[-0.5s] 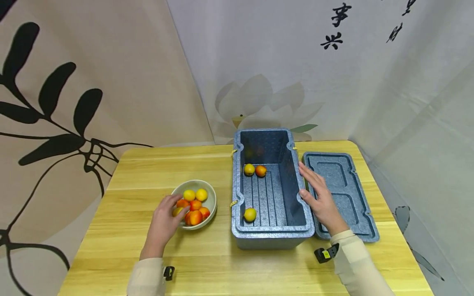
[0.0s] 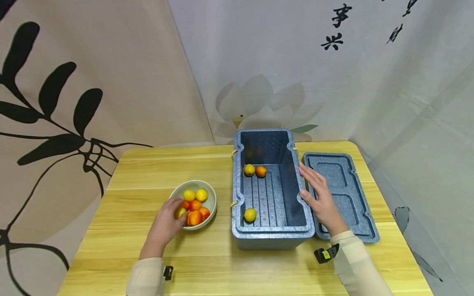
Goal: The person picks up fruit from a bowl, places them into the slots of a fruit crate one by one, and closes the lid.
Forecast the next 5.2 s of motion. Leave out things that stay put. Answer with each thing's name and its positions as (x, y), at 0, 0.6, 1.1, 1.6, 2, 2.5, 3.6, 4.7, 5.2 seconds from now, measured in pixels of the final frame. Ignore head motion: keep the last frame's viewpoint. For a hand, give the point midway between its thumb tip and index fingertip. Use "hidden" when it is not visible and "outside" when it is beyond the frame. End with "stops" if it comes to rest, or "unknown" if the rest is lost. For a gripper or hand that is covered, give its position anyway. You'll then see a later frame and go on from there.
greenish-yellow lemon: (181, 212) (181, 214) (182, 214) (184, 210) (188, 202) (192, 191) (209, 163) (238, 137) (250, 135)
left hand: (182, 207) (181, 213) (180, 213) (183, 209) (185, 201) (188, 191) (204, 162) (235, 137) (246, 135)

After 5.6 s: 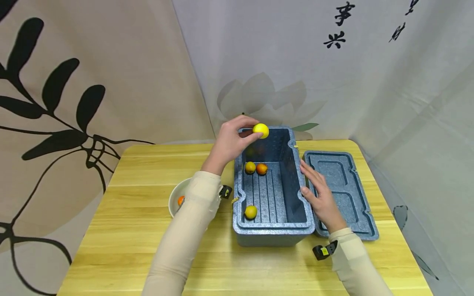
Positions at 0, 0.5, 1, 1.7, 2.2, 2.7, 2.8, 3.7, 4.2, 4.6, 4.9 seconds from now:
greenish-yellow lemon: (261, 131) (268, 131) (269, 132) (254, 201) stops
left hand: (256, 130) (263, 130) (263, 131) (254, 134) (240, 138) (225, 144) (223, 145) (208, 164) (204, 173) (203, 180) (201, 185)

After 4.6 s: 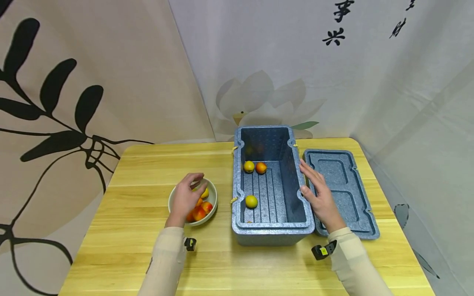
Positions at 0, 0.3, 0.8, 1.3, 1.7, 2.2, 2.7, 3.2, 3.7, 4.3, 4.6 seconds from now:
yellow lemon: (204, 192) (204, 192) (204, 192) (204, 192) (203, 192) (203, 192) (201, 189) (200, 186) (199, 180) (201, 173) (203, 168)
left hand: (202, 180) (200, 184) (198, 187) (201, 190) (201, 191) (202, 191) (200, 188) (198, 184) (197, 180) (199, 172) (201, 168)

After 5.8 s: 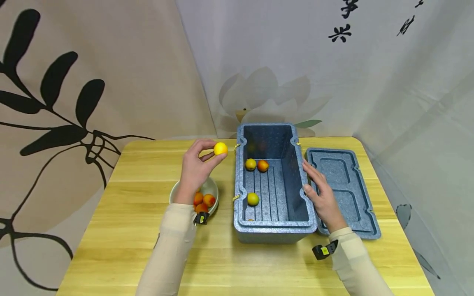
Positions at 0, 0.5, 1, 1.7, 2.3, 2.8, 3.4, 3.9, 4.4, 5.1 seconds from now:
yellow lemon: (221, 150) (231, 141) (241, 129) (259, 128) (268, 128) (277, 167) stops
left hand: (218, 150) (227, 141) (238, 130) (256, 129) (265, 129) (267, 128) (264, 133) (249, 134) (225, 137) (208, 158)

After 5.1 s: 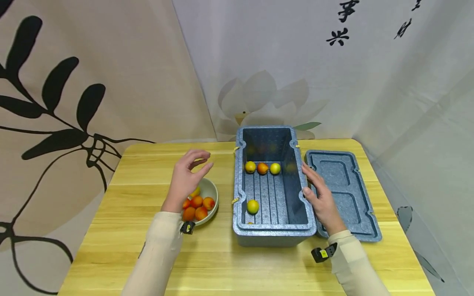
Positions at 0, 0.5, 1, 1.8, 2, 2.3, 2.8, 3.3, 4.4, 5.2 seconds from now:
red-orange peach: (209, 203) (209, 203) (209, 203) (209, 203) (209, 203) (209, 202) (209, 203) (208, 200) (200, 179) (209, 159)
left hand: (207, 161) (197, 182) (203, 197) (208, 202) (208, 202) (207, 202) (207, 202) (206, 199) (196, 178) (205, 159)

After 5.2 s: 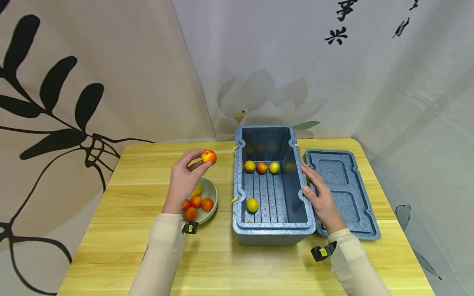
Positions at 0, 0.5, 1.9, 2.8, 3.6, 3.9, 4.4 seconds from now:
red-orange peach: (209, 158) (217, 145) (251, 132) (261, 135) (277, 220) stops
left hand: (204, 158) (213, 145) (247, 131) (258, 136) (258, 130) (256, 130) (247, 135)

